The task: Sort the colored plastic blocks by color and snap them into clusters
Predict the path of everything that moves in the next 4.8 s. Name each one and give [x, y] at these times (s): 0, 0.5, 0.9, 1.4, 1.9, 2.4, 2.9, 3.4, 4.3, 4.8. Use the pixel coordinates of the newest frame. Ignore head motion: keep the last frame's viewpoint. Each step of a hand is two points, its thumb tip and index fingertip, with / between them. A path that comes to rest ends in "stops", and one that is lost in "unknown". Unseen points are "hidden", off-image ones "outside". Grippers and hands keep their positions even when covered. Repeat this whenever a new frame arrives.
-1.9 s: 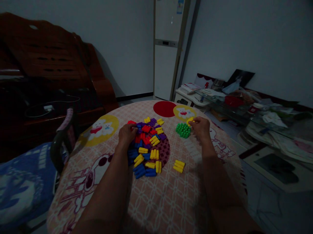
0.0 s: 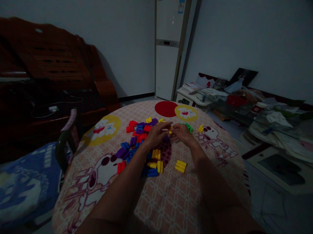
yellow plastic block: [170, 131] [206, 120] [205, 128] [205, 129] [204, 130] [204, 130] [204, 130] [204, 130] hidden hidden
yellow plastic block: [156, 141] [156, 141] [156, 141] [156, 141] [157, 140] [160, 131] [212, 123] [207, 129] hidden hidden
yellow plastic block: [149, 120] [149, 120] [149, 120] [149, 120] [149, 120] [149, 120] [149, 120] [149, 120] [161, 125] [169, 129]
left hand: [170, 133]/[173, 123] [155, 130]/[157, 125] [153, 134]/[156, 133] [151, 133]/[154, 133] [156, 139]/[158, 137] [162, 127]/[161, 131] [159, 125]/[159, 126] [157, 125]/[157, 125] [150, 122]/[153, 119] [170, 124]/[168, 125]
right hand: [169, 130]/[171, 131] [204, 122]/[205, 122] [205, 131]/[205, 131] [208, 130]/[206, 128] [180, 129]/[177, 126] [163, 133]/[160, 132] [212, 124]/[213, 124] [209, 133]/[207, 131] [209, 122]/[206, 119] [180, 128]/[180, 126]

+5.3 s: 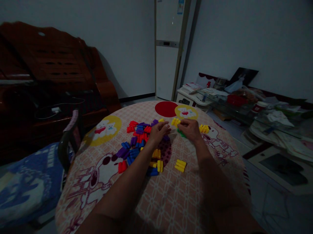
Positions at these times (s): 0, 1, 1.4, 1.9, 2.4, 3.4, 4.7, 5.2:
yellow plastic block: [176, 122] [210, 129] hidden hidden hidden hidden hidden hidden
yellow plastic block: [161, 121] [161, 121] [162, 121] [170, 125] [177, 128] [214, 130] hidden hidden
yellow plastic block: [156, 153] [156, 153] [156, 153] [156, 153] [156, 153] [156, 153] [157, 153] [187, 130]
left hand: [169, 124]/[168, 125] [160, 124]/[160, 123] [159, 121]/[161, 117] [168, 127]/[170, 123] [179, 132]/[178, 127] [168, 130]/[169, 127] [149, 125]/[150, 121] [148, 124]/[149, 121]
right hand: [180, 125]/[180, 127] [212, 132]/[210, 132] [217, 128]/[215, 129] [218, 121]/[217, 120] [179, 127]/[176, 127] [217, 131]/[215, 127] [153, 161]/[156, 152] [187, 131]/[186, 131]

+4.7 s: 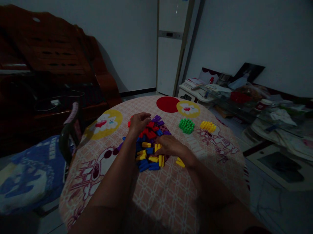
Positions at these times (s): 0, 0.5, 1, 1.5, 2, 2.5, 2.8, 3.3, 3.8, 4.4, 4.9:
yellow plastic block: [158, 148] [189, 126] [201, 127] [212, 129] hidden hidden hidden hidden hidden hidden hidden
yellow plastic block: [180, 162] [180, 162] [180, 162] [180, 162] [182, 161] [198, 128] [223, 124] [217, 125] [221, 129] [217, 131] hidden
right hand: [154, 156]/[157, 147] [189, 127]/[188, 127] unknown

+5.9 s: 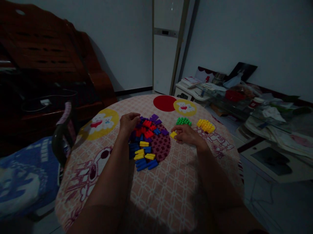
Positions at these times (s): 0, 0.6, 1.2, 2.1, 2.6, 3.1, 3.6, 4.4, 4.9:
yellow plastic block: [174, 135] [204, 123] [202, 123] hidden hidden hidden hidden hidden hidden
yellow plastic block: [139, 155] [139, 155] [139, 155] [154, 141] [186, 135] [206, 129] [207, 132] hidden hidden
right hand: [175, 138]/[170, 134] [206, 125]/[204, 122] [201, 123]/[200, 121] [153, 143]/[153, 143] [190, 134]/[184, 134] [209, 131]/[204, 128] [208, 132]/[211, 130] unknown

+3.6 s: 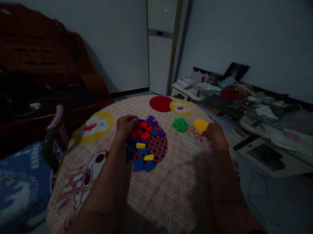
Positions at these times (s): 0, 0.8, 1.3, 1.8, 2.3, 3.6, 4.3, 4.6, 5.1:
yellow plastic block: [149, 158] [149, 158] [152, 155] [192, 123] [195, 123] hidden hidden hidden hidden
yellow plastic block: [141, 146] [141, 146] [141, 146] [141, 146] [141, 146] [146, 145] [192, 120] [199, 123] [197, 123]
left hand: [136, 120]/[138, 118] [136, 120]/[138, 118] [135, 121]/[137, 119] [135, 121]/[137, 119] [136, 121]/[138, 119] [121, 117]/[122, 114] stops

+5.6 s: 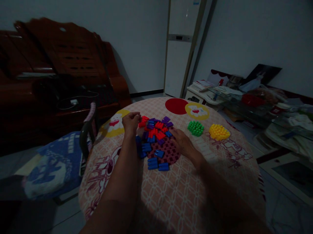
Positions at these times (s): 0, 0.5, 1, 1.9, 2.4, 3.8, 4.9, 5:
red plastic block: [164, 130] [179, 136] [195, 143] [194, 140] [196, 142] stops
red plastic block: [141, 124] [141, 124] hidden hidden hidden [189, 143] [193, 142] [193, 142]
left hand: [138, 116]/[140, 113] [138, 118]/[139, 115] [142, 123]/[142, 121] [142, 123]/[142, 121] [140, 123]/[140, 119] [185, 147]/[190, 142] [174, 129]/[175, 121] [164, 123]/[164, 116]
right hand: [172, 138]/[168, 130] [168, 133]/[165, 133] [193, 144]/[194, 145] [194, 141]/[194, 137] [196, 145]/[195, 141] [200, 141]/[197, 138] stops

